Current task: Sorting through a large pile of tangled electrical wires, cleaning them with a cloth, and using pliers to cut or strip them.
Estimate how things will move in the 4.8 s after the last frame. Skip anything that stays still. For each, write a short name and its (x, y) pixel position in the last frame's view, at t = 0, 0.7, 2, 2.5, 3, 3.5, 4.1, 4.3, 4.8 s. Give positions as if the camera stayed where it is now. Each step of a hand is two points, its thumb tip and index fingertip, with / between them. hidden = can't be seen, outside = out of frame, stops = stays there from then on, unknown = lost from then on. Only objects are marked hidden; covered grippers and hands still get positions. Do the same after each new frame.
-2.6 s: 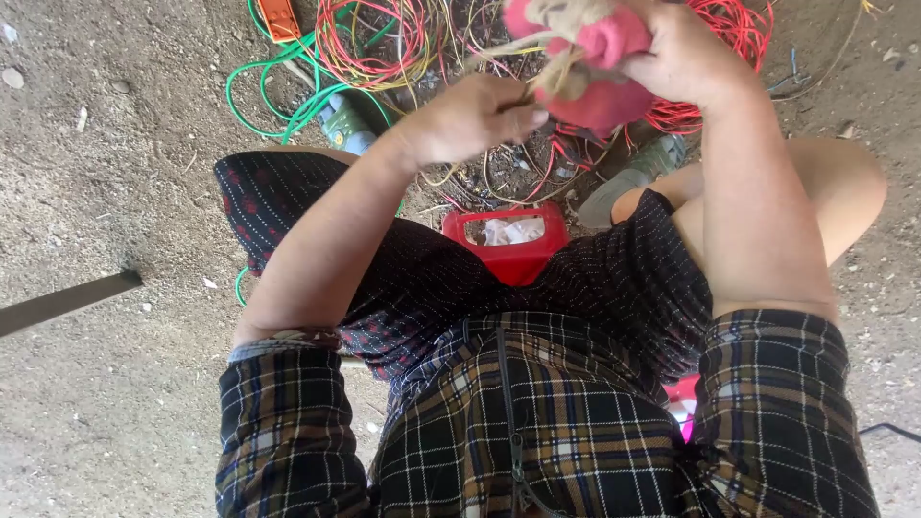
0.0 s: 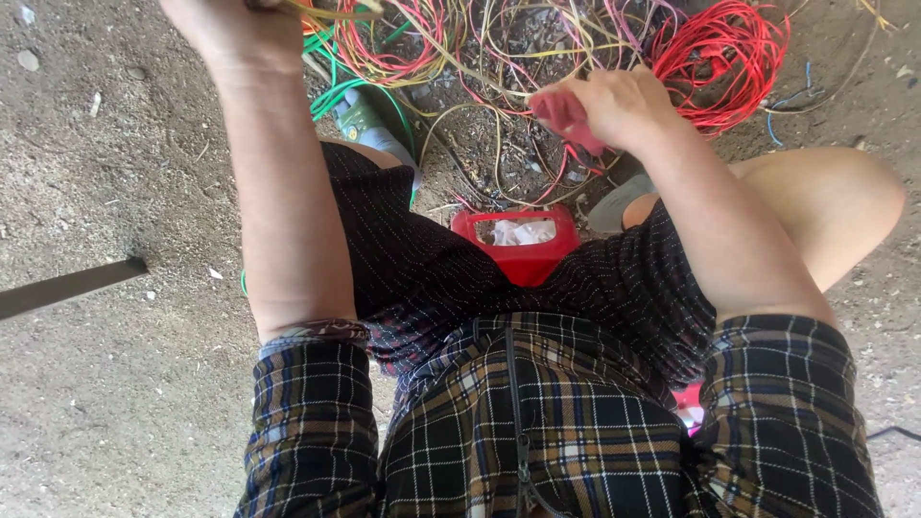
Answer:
pink patterned cloth: (564, 115) (544, 206) (709, 23) (577, 63) (561, 63) (601, 47) (569, 82) (574, 88) (564, 85)
yellowish wire coil: (345, 17) (500, 36) (495, 40) (551, 41) (467, 72) (498, 71) (558, 29) (543, 99) (516, 50)
right hand: (569, 97)/(583, 114) (531, 202)/(556, 199) outside (552, 78)/(543, 60) (560, 114)/(585, 89) outside/(637, 4) (549, 127)/(548, 89) (547, 94)/(554, 74) (566, 59)/(554, 26)

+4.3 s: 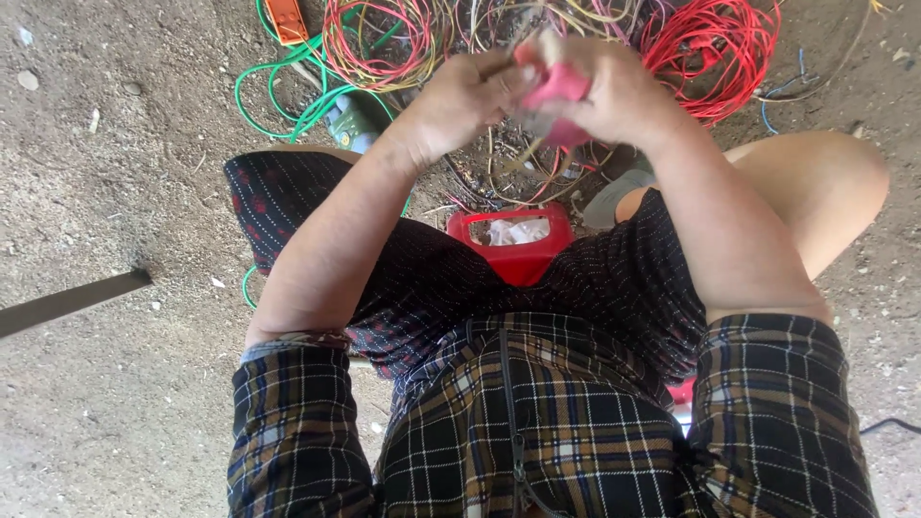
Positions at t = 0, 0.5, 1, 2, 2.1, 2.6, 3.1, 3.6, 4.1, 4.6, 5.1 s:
pink patterned cloth: (555, 89) (544, 87) (552, 57) (536, 68) (538, 67) (585, 48) (536, 121) (541, 109) (531, 113) (509, 67) (529, 57)
yellowish wire coil: (525, 101) (492, 55) (481, 61) (482, 47) (481, 35) (485, 53) (514, 72) (497, 29) (440, 74) (383, 24) (348, 29)
left hand: (525, 71)/(525, 69) (474, 13)/(460, 57) outside/(446, 48) (438, 6)/(454, 57) outside/(452, 49) (466, 27)/(447, 62) (526, 94)/(515, 118) (461, 25)/(459, 66) outside/(359, 7) outside/(244, 8) outside/(180, 14)
right hand: (529, 96)/(535, 76) (542, 62)/(531, 29) (557, 29)/(563, 2) (520, 78)/(543, 14) (530, 69)/(554, 2) (591, 35)/(585, 42) (528, 59)/(529, 59) (545, 32)/(534, 61) (548, 84)/(519, 92) (525, 72)/(509, 82) (560, 45)/(547, 59)

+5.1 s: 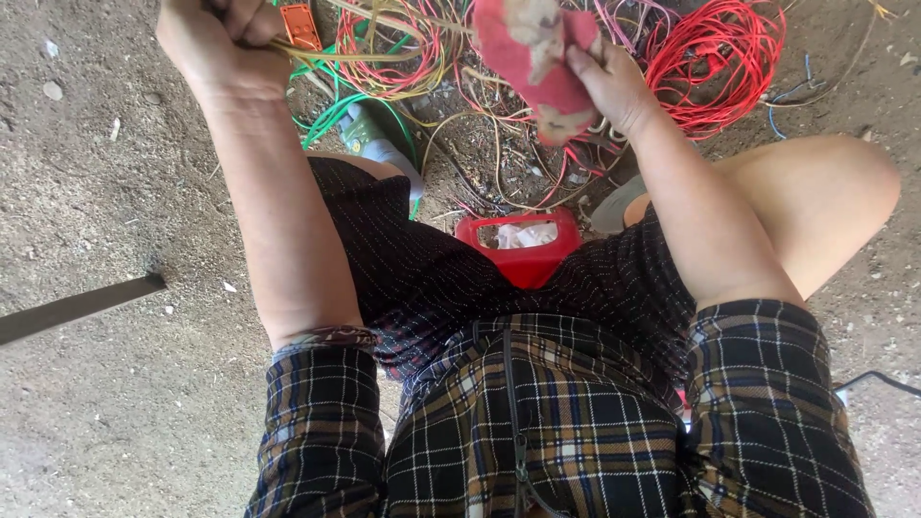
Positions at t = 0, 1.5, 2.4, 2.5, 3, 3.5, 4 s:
pink patterned cloth: (535, 60) (688, 45) (585, 117) (587, 113) (526, 88) (553, 99) (535, 44)
yellowish wire coil: (360, 35) (487, 53) (448, 82) (453, 80) (489, 49) (466, 33) (523, 67)
left hand: outside/(201, 20) outside/(464, 28) outside/(374, 6) outside outside/(416, 42) outside/(437, 16) (525, 62)/(525, 80)
right hand: (566, 48)/(553, 63) outside (489, 159)/(479, 145) (492, 162)/(482, 150) (506, 102)/(542, 72) (573, 62)/(577, 26) (522, 85)/outside

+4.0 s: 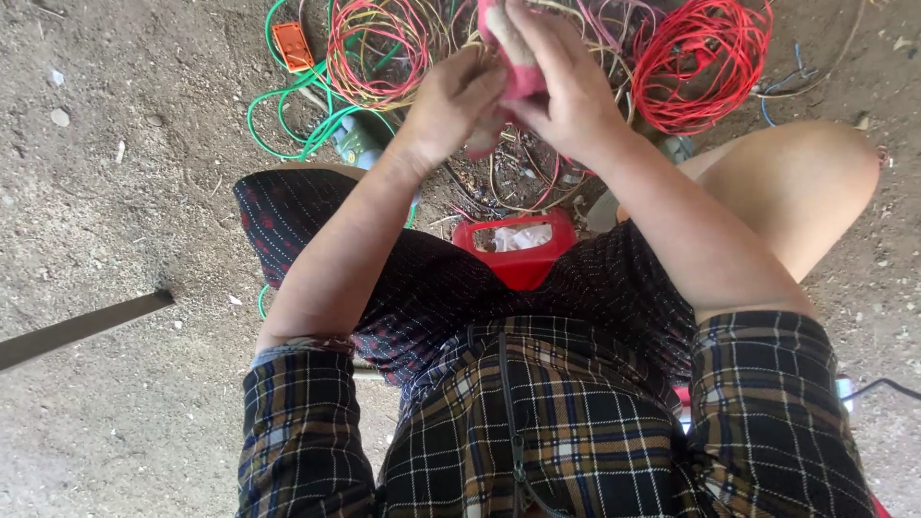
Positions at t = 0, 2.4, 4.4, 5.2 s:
pink patterned cloth: (507, 58) (491, 109) (605, 64) (490, 168)
yellowish wire coil: (497, 79) (403, 85) (411, 76) (435, 125)
left hand: (498, 75)/(501, 91) (368, 18)/(372, 52) (350, 11)/(330, 45) (380, 194)/(424, 145)
right hand: (499, 96)/(514, 3) (495, 133)/(472, 124) outside (499, 141)/(470, 157)

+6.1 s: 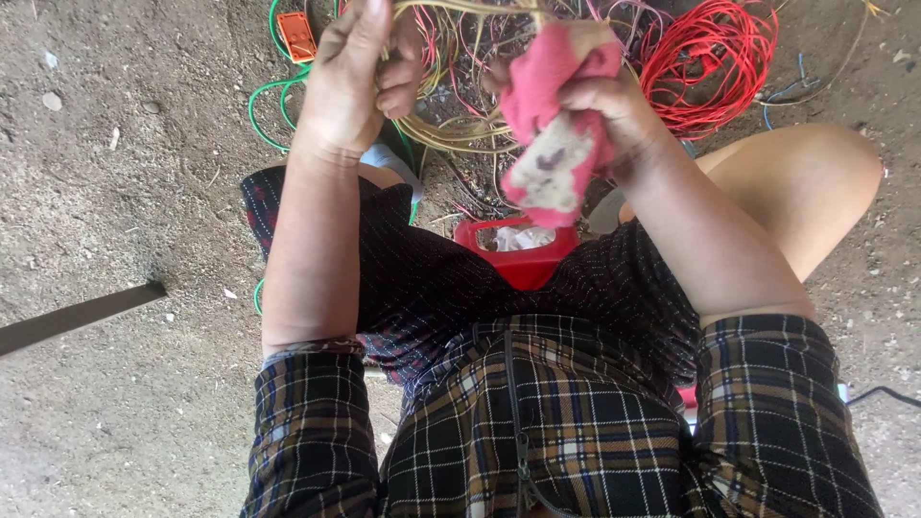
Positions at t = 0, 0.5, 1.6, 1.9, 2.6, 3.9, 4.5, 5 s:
pink patterned cloth: (554, 122) (613, 111) (632, 50) (647, 42) (537, 89) (518, 56) (513, 50) (606, 53)
yellowish wire coil: (453, 79) (500, 79) (487, 73) (494, 73) (527, 156) (502, 105) (522, 98) (467, 79)
left hand: (382, 5)/(400, 56) (456, 37)/(469, 68) (407, 1)/(406, 57) (442, 17)/(442, 61) (518, 78)/(512, 121) (484, 48)/(494, 68) (515, 82)/(511, 107) (410, 14)/(425, 50)
right hand: (559, 107)/(518, 71) (613, 52)/(599, 56) (619, 39)/(605, 22) (627, 20)/(597, 15) (522, 61)/(531, 67) (503, 86)/outside (526, 63)/(520, 56) (612, 7)/(610, 20)

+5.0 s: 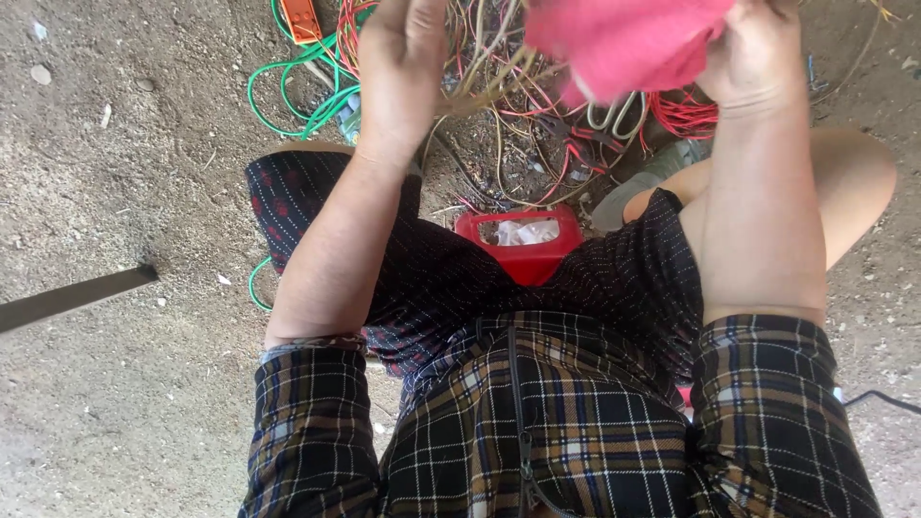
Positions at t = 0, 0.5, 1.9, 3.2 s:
pink patterned cloth: (626, 43) (549, 69) (656, 28) (661, 50)
yellowish wire coil: (482, 65) (493, 45) (505, 77) (451, 66)
left hand: outside/(442, 32) (472, 39)/(466, 87) (446, 41)/(427, 100) outside/(360, 30)
right hand: outside/(631, 8) (567, 64)/(550, 34) outside (656, 3)/(662, 44)

